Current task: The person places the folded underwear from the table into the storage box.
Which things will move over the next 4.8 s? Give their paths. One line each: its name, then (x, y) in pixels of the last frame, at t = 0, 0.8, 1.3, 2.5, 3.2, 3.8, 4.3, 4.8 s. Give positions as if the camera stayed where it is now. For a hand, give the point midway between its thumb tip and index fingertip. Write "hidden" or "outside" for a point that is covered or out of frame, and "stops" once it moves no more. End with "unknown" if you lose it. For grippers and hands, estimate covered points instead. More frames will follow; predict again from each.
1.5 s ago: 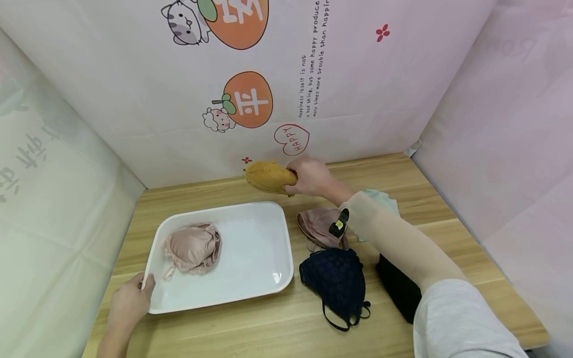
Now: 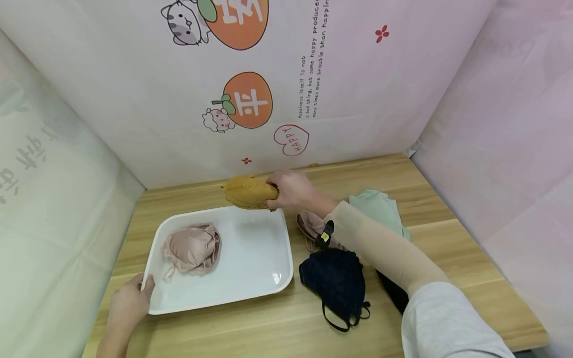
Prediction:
mustard yellow bra: (250, 192) (243, 205) (238, 211) (236, 224) (236, 229) (235, 234) stops
right hand: (273, 196) (264, 206) (261, 211) (257, 225) (256, 228) stops

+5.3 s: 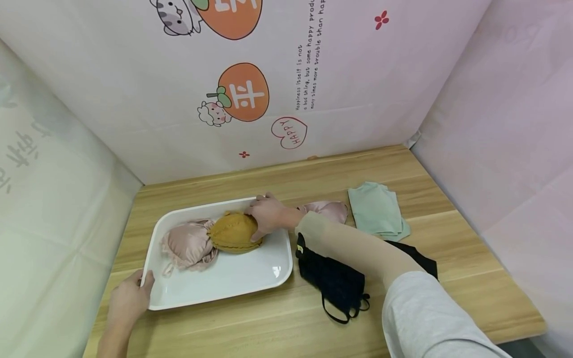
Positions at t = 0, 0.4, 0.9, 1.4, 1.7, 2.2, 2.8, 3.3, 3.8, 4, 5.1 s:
right hand: (253, 227) (251, 224) (252, 218) (254, 213) (258, 211) (266, 206) (275, 201) (287, 196) (302, 193) (307, 192) (329, 198)

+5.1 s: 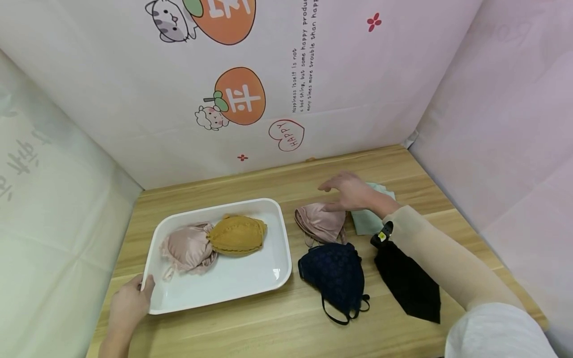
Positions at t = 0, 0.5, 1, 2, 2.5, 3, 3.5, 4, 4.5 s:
pink satin bra: (321, 222) (321, 222) (321, 222) (319, 217) (315, 216) (314, 211) (312, 206) (308, 200) (304, 191)
right hand: (326, 199) (330, 204) (333, 210) (330, 215) (330, 219) (329, 212) (329, 204) (329, 198) (328, 191)

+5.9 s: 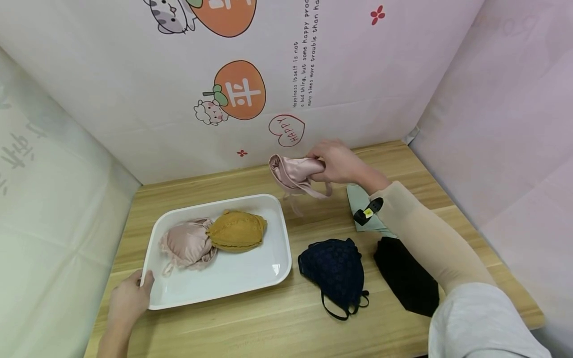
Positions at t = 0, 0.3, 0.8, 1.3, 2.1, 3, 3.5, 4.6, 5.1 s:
pink satin bra: (297, 172) (289, 169) (275, 170) (257, 178) (250, 198) (243, 221) (254, 226) (265, 227) (260, 230)
right hand: (314, 171) (309, 169) (295, 167) (278, 174) (269, 191) (257, 205) (262, 210) (270, 211) (261, 217)

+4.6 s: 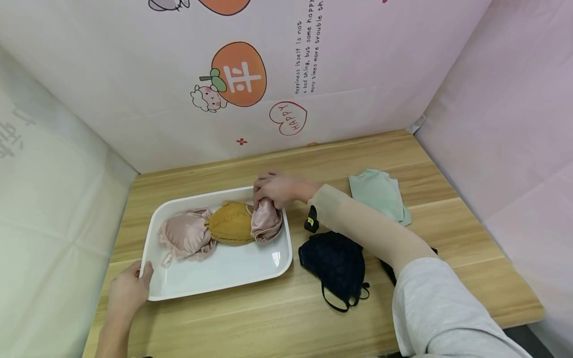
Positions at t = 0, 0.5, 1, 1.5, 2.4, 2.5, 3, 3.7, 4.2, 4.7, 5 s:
right hand: (271, 203) (262, 210) (266, 214) (261, 209) (276, 190) (281, 187) (300, 178) (326, 172) (351, 167) (367, 167) (375, 170)

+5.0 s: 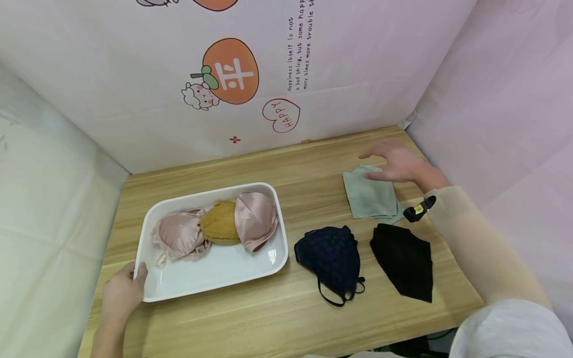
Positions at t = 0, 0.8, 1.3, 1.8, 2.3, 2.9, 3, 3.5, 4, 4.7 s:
mint green underwear: (371, 193) (371, 193) (371, 193) (371, 193) (373, 193) (370, 196) (369, 196) (367, 194) (362, 188) (348, 180)
right hand: (368, 167) (379, 175) (381, 178) (382, 184) (382, 186) (379, 189) (378, 190) (377, 188) (374, 180) (361, 173)

